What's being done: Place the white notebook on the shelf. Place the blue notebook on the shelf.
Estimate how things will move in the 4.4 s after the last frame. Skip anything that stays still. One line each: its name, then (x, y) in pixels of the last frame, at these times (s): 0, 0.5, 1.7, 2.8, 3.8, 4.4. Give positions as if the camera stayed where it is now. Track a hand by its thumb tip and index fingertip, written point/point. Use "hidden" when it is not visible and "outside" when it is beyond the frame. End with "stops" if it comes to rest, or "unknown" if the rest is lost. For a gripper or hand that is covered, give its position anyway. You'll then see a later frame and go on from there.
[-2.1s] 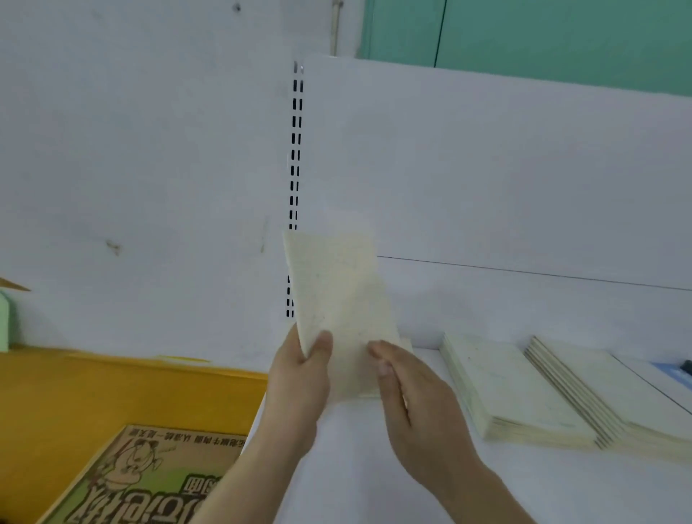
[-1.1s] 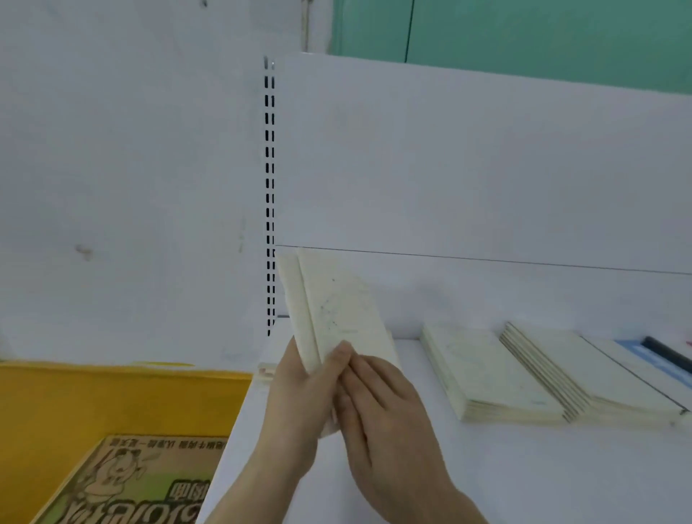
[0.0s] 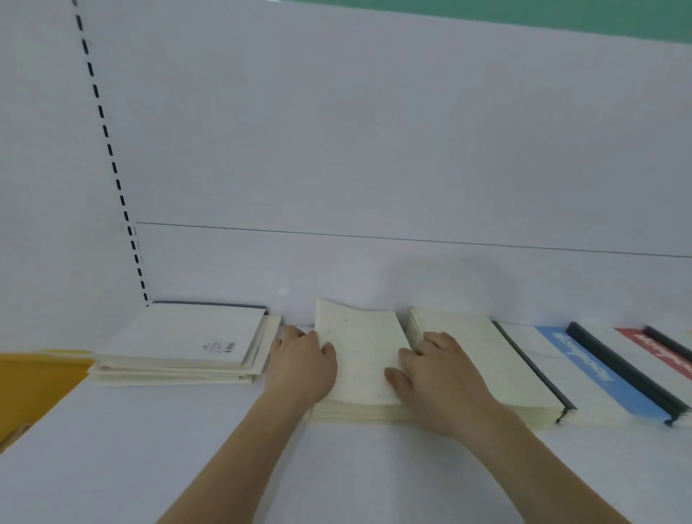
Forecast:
blue-banded notebook: (189, 333) (189, 333) (184, 282) (99, 308) (527, 388) hidden
blue-banded notebook: hidden hidden hidden (236, 299) (590, 420) (603, 362)
left hand: (322, 338)/(316, 355) (361, 402)/(338, 331) (106, 322)/(100, 302) (26, 331)/(21, 321) (612, 458)/(590, 418) (686, 425)/(586, 347)
right hand: (389, 364)/(404, 368) (380, 410)/(387, 360) (209, 292)/(195, 303) (227, 304)/(227, 310) outside outside/(691, 377)

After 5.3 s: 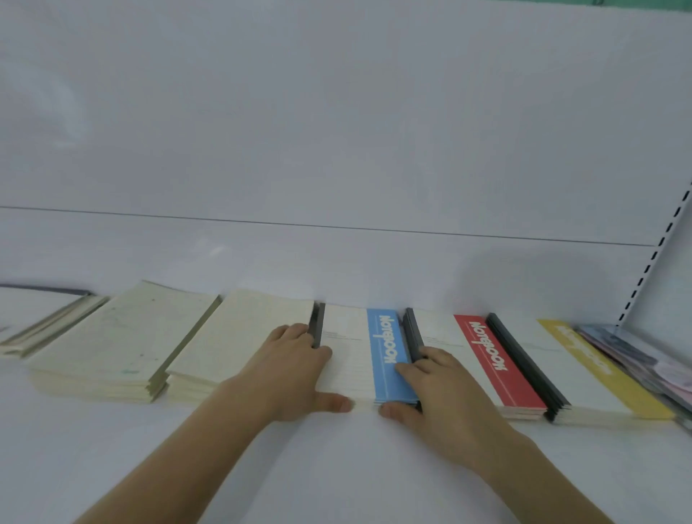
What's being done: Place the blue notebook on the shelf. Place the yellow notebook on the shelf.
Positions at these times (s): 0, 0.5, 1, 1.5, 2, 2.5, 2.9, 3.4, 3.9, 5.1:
blue-banded notebook: (362, 354) (365, 355) (365, 356) (348, 349) stops
yellow-banded notebook: (27, 310) (27, 310) (27, 310) (27, 310) (27, 310) (18, 312) (1, 253) outside outside hidden
yellow-banded notebook: hidden hidden hidden hidden hidden hidden hidden outside outside (126, 496)
left hand: (353, 404)/(322, 362) (353, 401)/(333, 353) (357, 400)/(338, 345) (199, 352)/(204, 318) outside outside outside outside outside (73, 469)/(104, 436)
right hand: (379, 403)/(392, 357) (373, 401)/(392, 354) (378, 402)/(390, 348) (253, 382)/(288, 335) outside outside/(0, 329) outside outside/(6, 307) outside outside

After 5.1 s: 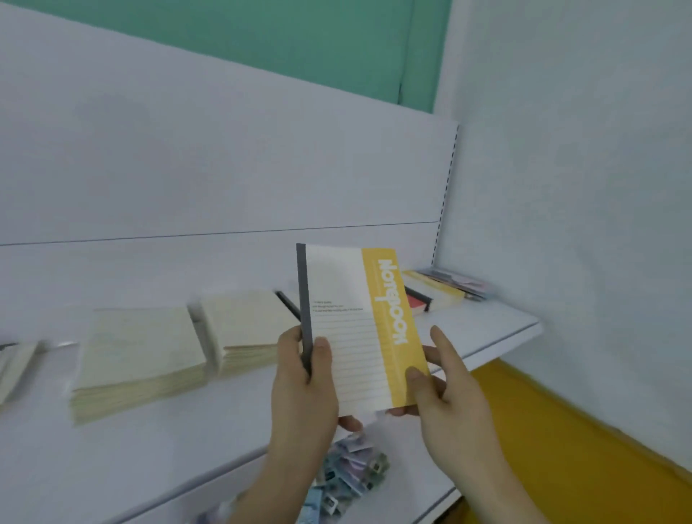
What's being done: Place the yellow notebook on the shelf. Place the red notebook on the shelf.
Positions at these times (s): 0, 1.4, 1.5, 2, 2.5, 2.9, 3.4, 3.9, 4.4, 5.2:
yellow-banded notebook: (359, 330) (431, 285) (430, 285) (426, 286) (429, 287) stops
left hand: (320, 338)/(320, 325) (449, 295)/(422, 296) (447, 296)/(424, 297) (442, 303)/(421, 295) (446, 303)/(421, 278) (436, 298)/(415, 269) (287, 382)/(241, 352) outside outside outside
right hand: (413, 362)/(431, 318) (460, 292)/(452, 295) (461, 289)/(449, 292) (459, 301)/(446, 292) (463, 299)/(446, 288) (446, 297)/(432, 279) (318, 377)/(293, 334) outside outside outside

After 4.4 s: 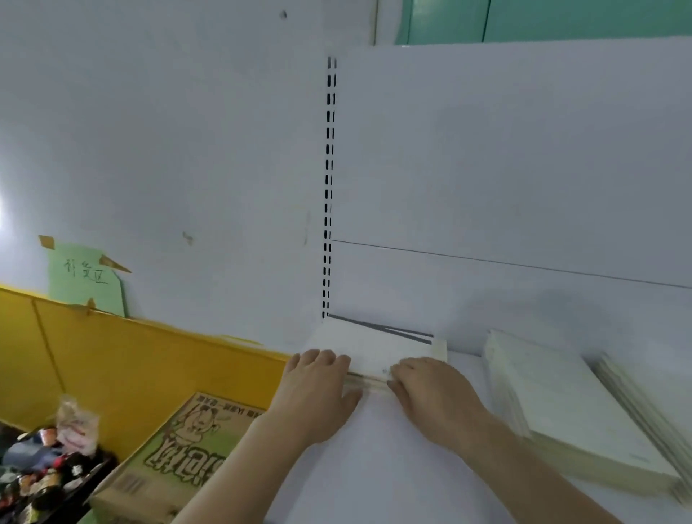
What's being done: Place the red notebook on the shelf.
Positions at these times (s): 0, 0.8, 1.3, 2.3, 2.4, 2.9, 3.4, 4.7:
red-banded notebook: (368, 348) (362, 303) (328, 290) (584, 375) (672, 409) hidden hidden hidden
red-banded notebook: hidden (397, 350) (400, 295) outside outside outside outside outside
left hand: (360, 381)/(349, 352) (300, 311)/(303, 303) (266, 304)/(267, 289) (669, 461)/(674, 421) outside outside outside outside
right hand: (393, 376)/(399, 383) (398, 357)/(411, 329) (440, 310)/(441, 312) outside outside unknown

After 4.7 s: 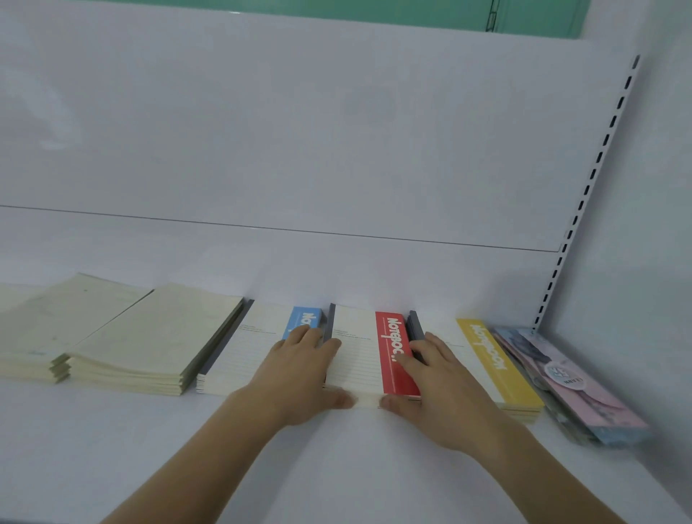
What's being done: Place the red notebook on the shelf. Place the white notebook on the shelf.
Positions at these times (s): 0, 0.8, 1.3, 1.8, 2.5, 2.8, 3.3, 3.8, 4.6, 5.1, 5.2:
red-banded notebook: (370, 353) (393, 342) stops
white notebook with blue specks: hidden hidden hidden hidden hidden outside outside outside (19, 298) (47, 314) (51, 314)
left hand: (356, 393)/(340, 339) outside outside outside outside outside outside outside outside (11, 301)/(30, 312) (10, 300)/(34, 309)
right hand: (379, 394)/(391, 353) outside/(14, 356) outside outside outside outside outside outside (42, 301)/(59, 292) (57, 316)/(71, 339) (52, 316)/(85, 337)

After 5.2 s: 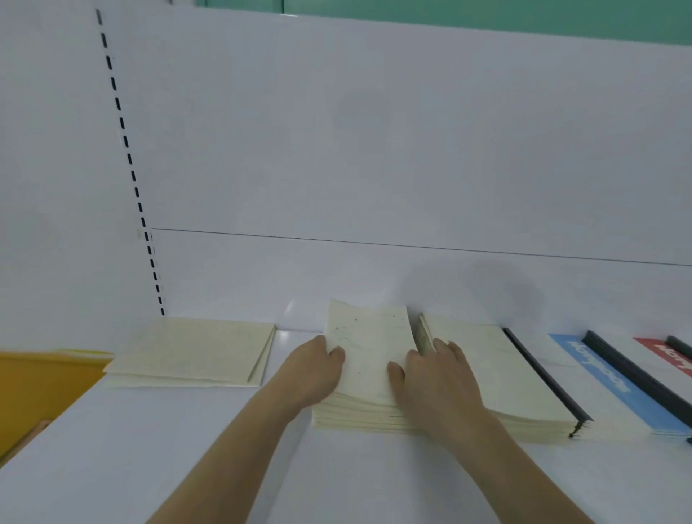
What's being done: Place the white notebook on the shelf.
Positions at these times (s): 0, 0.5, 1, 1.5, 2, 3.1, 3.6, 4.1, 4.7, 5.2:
plain cream notebook: (195, 349) (195, 349) (195, 349) (237, 339) (198, 297) (141, 308) (165, 289) hidden hidden hidden
plain cream notebook: hidden hidden hidden (198, 374) (198, 374) (173, 310) (73, 295) (346, 356) (514, 346) (507, 359)
left hand: (336, 341)/(336, 348) (327, 330)/(321, 337) (214, 368)/(199, 345) (171, 355)/(173, 327) (131, 282)/(178, 302) (27, 325)/(38, 308) (94, 303)/(133, 299) (302, 329)/(311, 332) (474, 328)/(448, 336) (522, 390)/(454, 359)
right hand: (395, 358)/(410, 378) (388, 351)/(403, 346) (244, 369)/(253, 333) (232, 356)/(227, 348) (169, 336)/(178, 330) (216, 312)/(232, 315) (71, 393)/(105, 318) (421, 402)/(456, 348) (559, 364)/(556, 339) (535, 409)/(538, 386)

